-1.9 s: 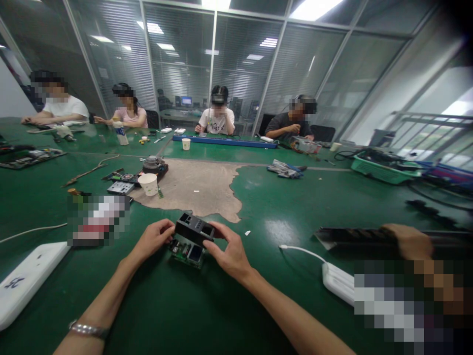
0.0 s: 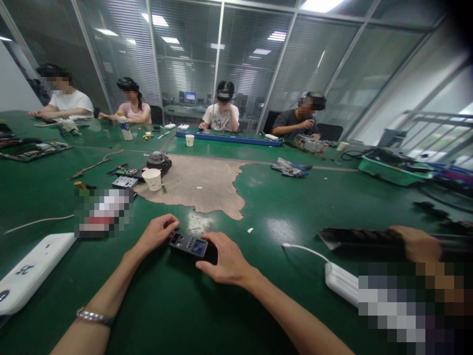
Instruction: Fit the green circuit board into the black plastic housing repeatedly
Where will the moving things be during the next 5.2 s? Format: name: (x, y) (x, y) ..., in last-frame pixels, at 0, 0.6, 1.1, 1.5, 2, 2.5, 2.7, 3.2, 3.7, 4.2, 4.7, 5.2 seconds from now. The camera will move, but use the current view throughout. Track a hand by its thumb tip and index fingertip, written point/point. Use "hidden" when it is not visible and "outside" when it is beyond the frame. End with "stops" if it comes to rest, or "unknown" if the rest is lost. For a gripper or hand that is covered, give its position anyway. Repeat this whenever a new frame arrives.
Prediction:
black plastic housing: (188, 248) (188, 242) (202, 227) (198, 229) (187, 240) (187, 250) (188, 249) (184, 251) (191, 228) (195, 234) (184, 246) (185, 257)
right hand: (200, 264)/(202, 238) (200, 259)/(200, 234) (208, 236)/(211, 220) (208, 239)/(209, 220) (199, 249)/(201, 227) (196, 266)/(195, 239) (195, 265)/(198, 233) (194, 266)/(193, 241) (201, 240)/(201, 220) (204, 245)/(204, 223) (198, 258)/(196, 234) (192, 276)/(190, 243)

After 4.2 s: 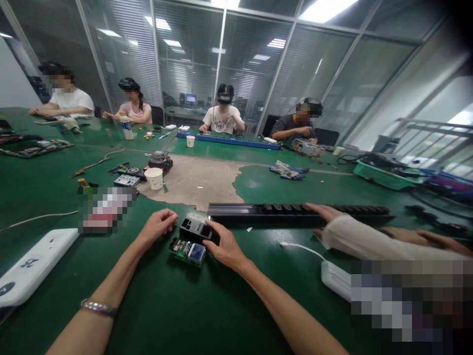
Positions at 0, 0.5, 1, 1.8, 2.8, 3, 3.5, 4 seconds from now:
black plastic housing: (197, 231) (188, 240) (188, 252) (206, 222) (203, 229) (203, 225) (186, 238) (183, 246)
left hand: (178, 216)/(177, 221) (178, 215)/(177, 220) (178, 215)/(177, 219) (177, 217)/(177, 221) (176, 249)/(188, 232) (170, 246)/(182, 228) (173, 223)/(175, 223) (174, 221)/(173, 224)
right hand: (206, 242)/(205, 220) (201, 253)/(199, 230) (195, 270)/(193, 238) (210, 232)/(211, 215) (207, 240)/(208, 225) (208, 232)/(208, 219) (192, 251)/(195, 229) (185, 265)/(192, 237)

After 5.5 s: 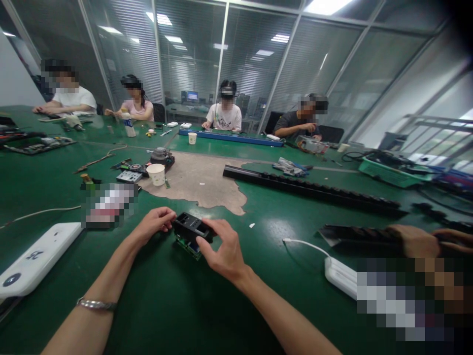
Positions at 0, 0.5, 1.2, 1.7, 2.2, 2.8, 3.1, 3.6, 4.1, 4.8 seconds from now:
black plastic housing: (192, 231) (191, 241) (194, 219) (208, 220) (200, 218) (187, 237) (186, 239) (197, 217) (208, 220) (195, 222)
right hand: (202, 239)/(202, 221) (193, 254)/(196, 227) (203, 231)/(206, 213) (212, 231)/(216, 213) (206, 228)/(209, 212) (191, 251)/(195, 225) (189, 254)/(192, 228) (204, 231)/(208, 211) (212, 231)/(215, 212) (202, 235)/(205, 214)

